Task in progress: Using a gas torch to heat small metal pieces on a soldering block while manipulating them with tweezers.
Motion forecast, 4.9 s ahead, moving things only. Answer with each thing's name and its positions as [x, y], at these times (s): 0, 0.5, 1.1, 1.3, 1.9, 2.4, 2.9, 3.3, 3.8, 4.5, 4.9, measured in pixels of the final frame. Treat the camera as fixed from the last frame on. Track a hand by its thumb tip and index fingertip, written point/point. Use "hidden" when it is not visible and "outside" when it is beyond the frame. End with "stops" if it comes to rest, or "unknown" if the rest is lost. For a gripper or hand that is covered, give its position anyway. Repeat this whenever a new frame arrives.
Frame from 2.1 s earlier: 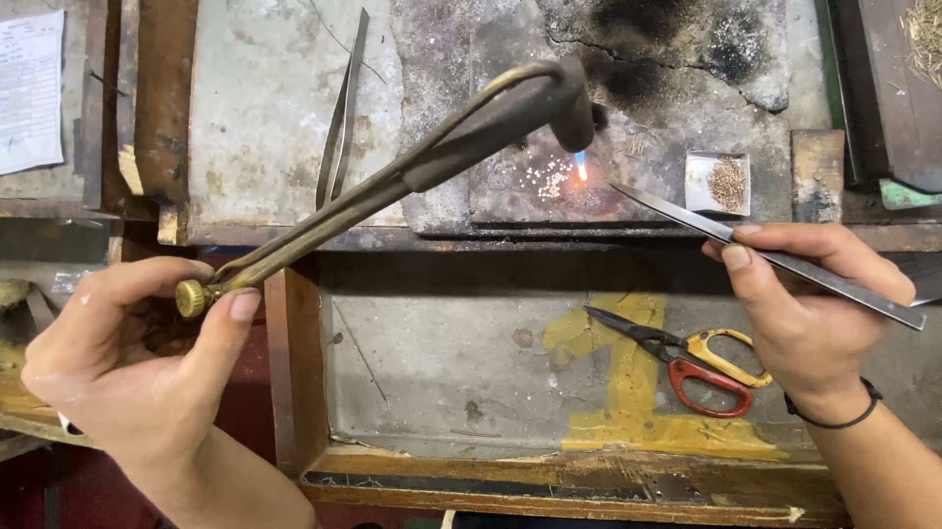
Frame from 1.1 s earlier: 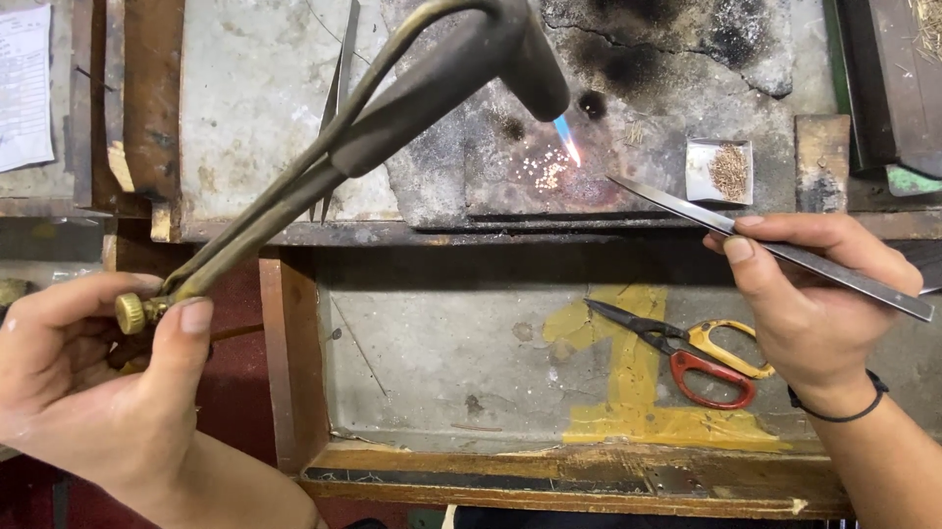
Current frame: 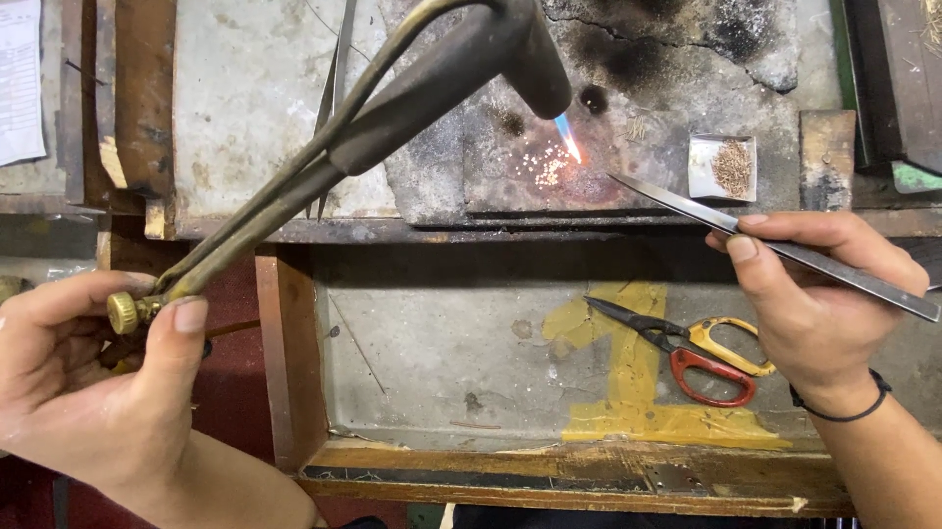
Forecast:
brass gas torch: [324, 165] [324, 164] [323, 166] [320, 168] [300, 170] [303, 171] [306, 172] [308, 172] [309, 172] [323, 179] [322, 178]
left hand: [186, 282]/[125, 286] [189, 282]/[125, 283] [185, 285]/[126, 286] [184, 288]/[122, 286] [165, 294]/[112, 292] [170, 292]/[112, 291] [176, 294]/[114, 289] [176, 291]/[111, 286] [177, 291]/[119, 289] [127, 329]/[124, 293] [128, 325]/[125, 292]

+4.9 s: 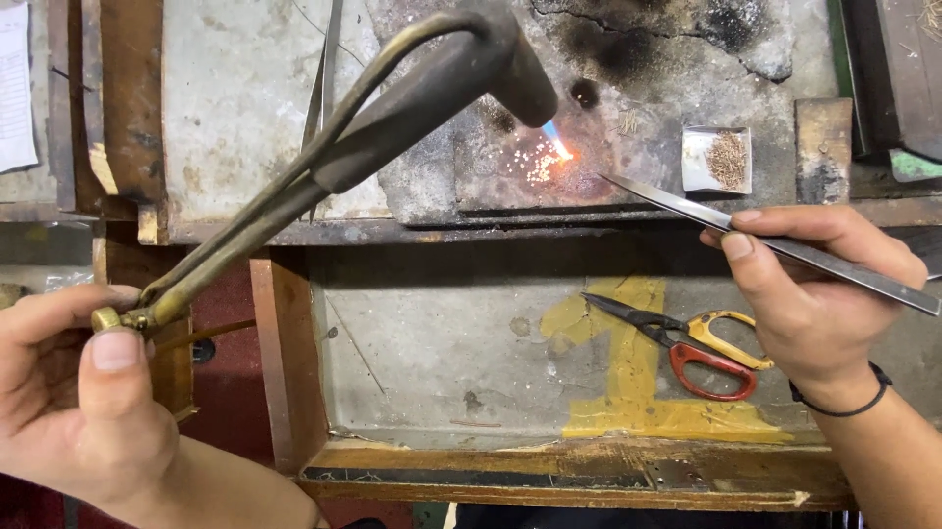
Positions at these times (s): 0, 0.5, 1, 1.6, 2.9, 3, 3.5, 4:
brass gas torch: [312, 179] [312, 183] [295, 187] [288, 200] [305, 191] [308, 193] [320, 190] [330, 190]
left hand: [118, 331]/[116, 298] [117, 335]/[118, 301] [108, 337]/[102, 300] [118, 347]/[96, 305] [118, 340]/[100, 301] [119, 342]/[108, 302] [126, 331]/[111, 301] [140, 328]/[121, 300]

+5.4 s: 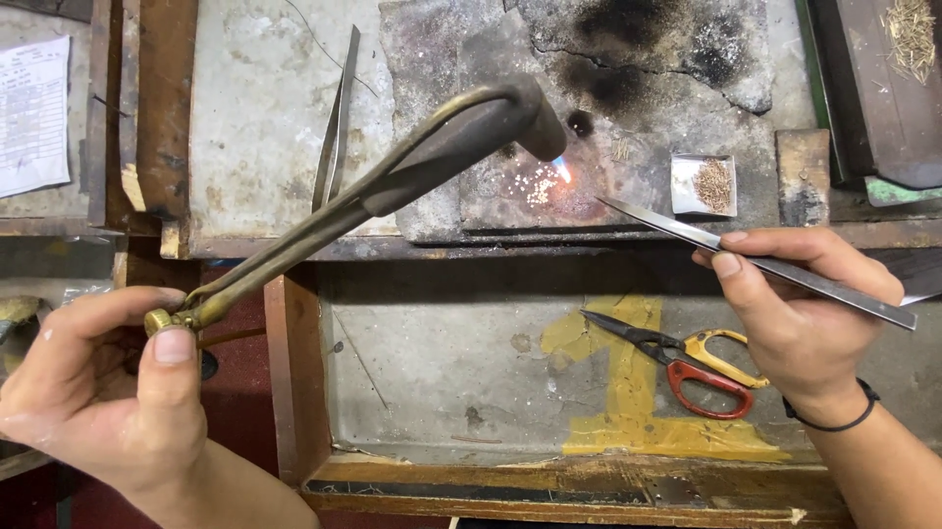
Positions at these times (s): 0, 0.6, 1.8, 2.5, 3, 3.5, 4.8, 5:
brass gas torch: [359, 203] [365, 202] [359, 207] [357, 209] [356, 210] [354, 210] [359, 181] [352, 159]
left hand: [179, 324]/[162, 293] [187, 328]/[166, 293] [214, 306]/[165, 298] [159, 337]/[156, 298] [164, 334]/[157, 297] [165, 334]/[157, 297] [170, 314]/[167, 281] [170, 302]/[169, 272]
right hand: [721, 249]/[730, 244] [722, 246]/[731, 241] [720, 247]/[729, 242] [720, 246]/[729, 241] [721, 246]/[730, 241] [720, 246]/[728, 241] [725, 245]/[731, 240] [741, 241]/[747, 235]

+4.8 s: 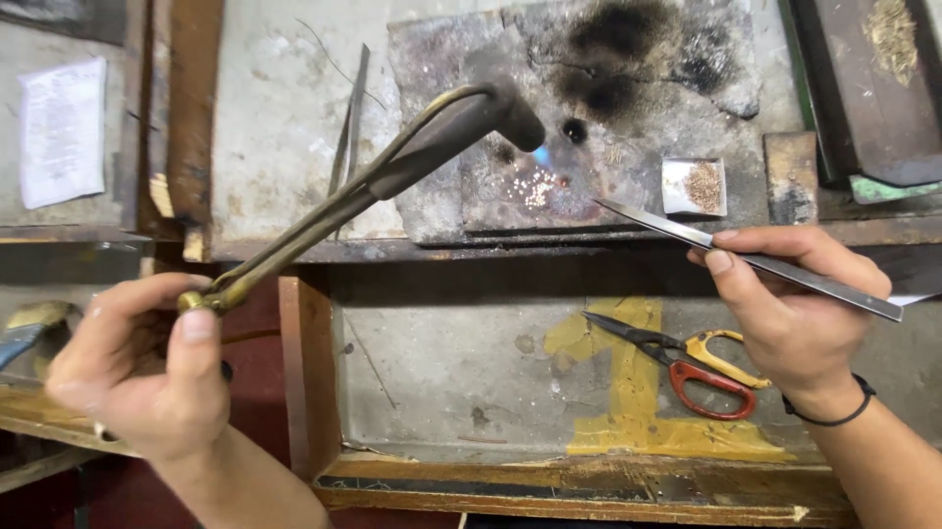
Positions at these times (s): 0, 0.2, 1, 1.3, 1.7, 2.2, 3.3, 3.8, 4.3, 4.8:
brass gas torch: [368, 188] [362, 168] [273, 33] [323, 56] [400, 89] [451, 58] outside outside outside outside
long steel tweezers: [746, 256] [758, 254] [818, 254] [741, 402] [758, 361] [726, 376] [713, 349] [711, 356] [705, 358] [714, 360]
left hand: [196, 308]/[194, 280] [197, 297]/[196, 271] [168, 221]/[175, 215] [217, 183]/[222, 217] [301, 212]/[270, 206] [328, 182]/[276, 158] [374, 111]/[368, 103] [422, 114]/[412, 108] [405, 112]/[400, 106] [401, 115]/[396, 113]
right hand: [714, 244]/[720, 240] [729, 240]/[735, 235] [783, 249]/[780, 241] [694, 409]/[691, 391] [716, 371]/[711, 357] [691, 390]/[690, 377] [683, 362]/[679, 353] [681, 371]/[675, 364] [678, 372]/[673, 364] [687, 373]/[676, 365]

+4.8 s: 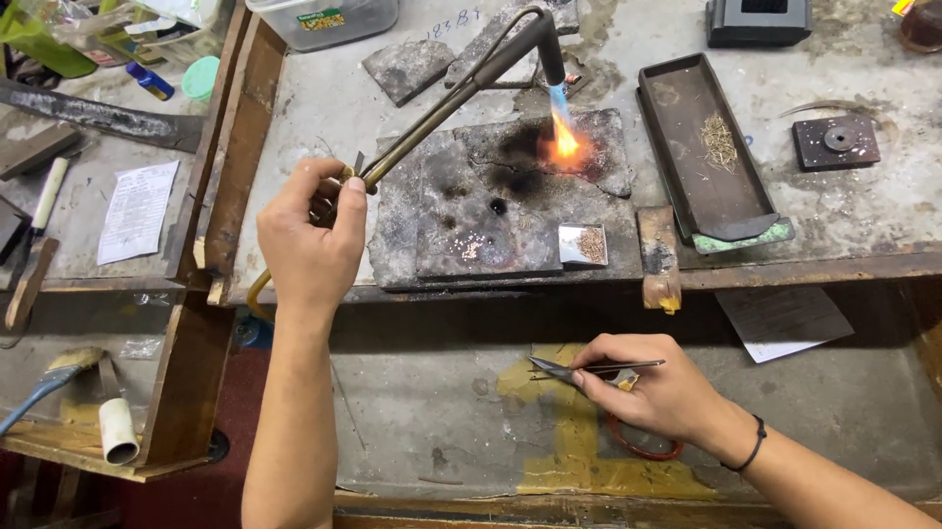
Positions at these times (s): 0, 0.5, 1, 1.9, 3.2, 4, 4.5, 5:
brass gas torch: [456, 96] [440, 94] [354, 87] [360, 90] [419, 7] [431, 26] [441, 29] [446, 42]
left hand: [353, 183]/[352, 182] [339, 179]/[338, 180] [263, 174]/[271, 183] [275, 177]/[281, 185] [364, 97]/[370, 107] [375, 109]/[377, 122] [384, 106]/[385, 123] [391, 111]/[390, 124]

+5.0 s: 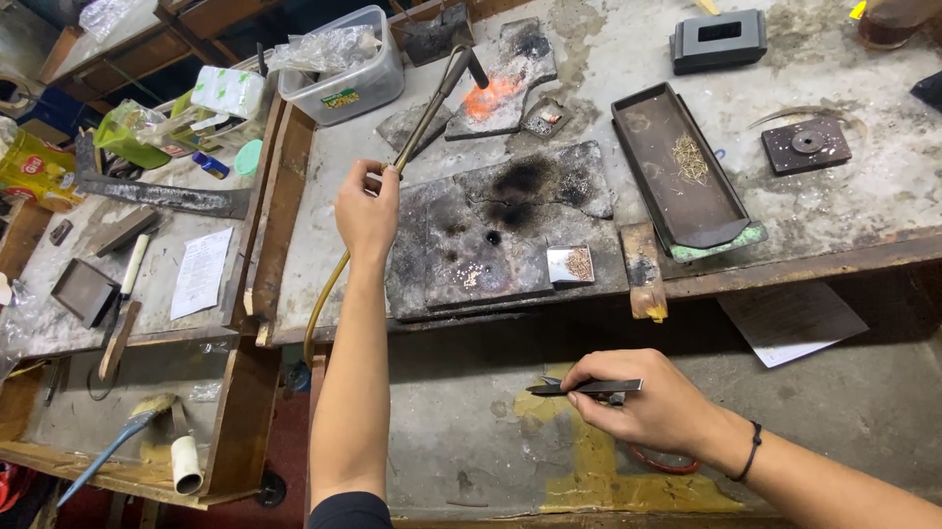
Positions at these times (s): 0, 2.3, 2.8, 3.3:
brass gas torch: [431, 107] [344, 160] [379, 187] [384, 198]
long steel tweezers: [586, 386] hidden hidden [540, 203]
green lighter: hidden hidden outside [502, 216]
left hand: [391, 168]/[392, 178] [299, 269]/[295, 259] [327, 290]/[318, 276] [328, 301]/[322, 288]

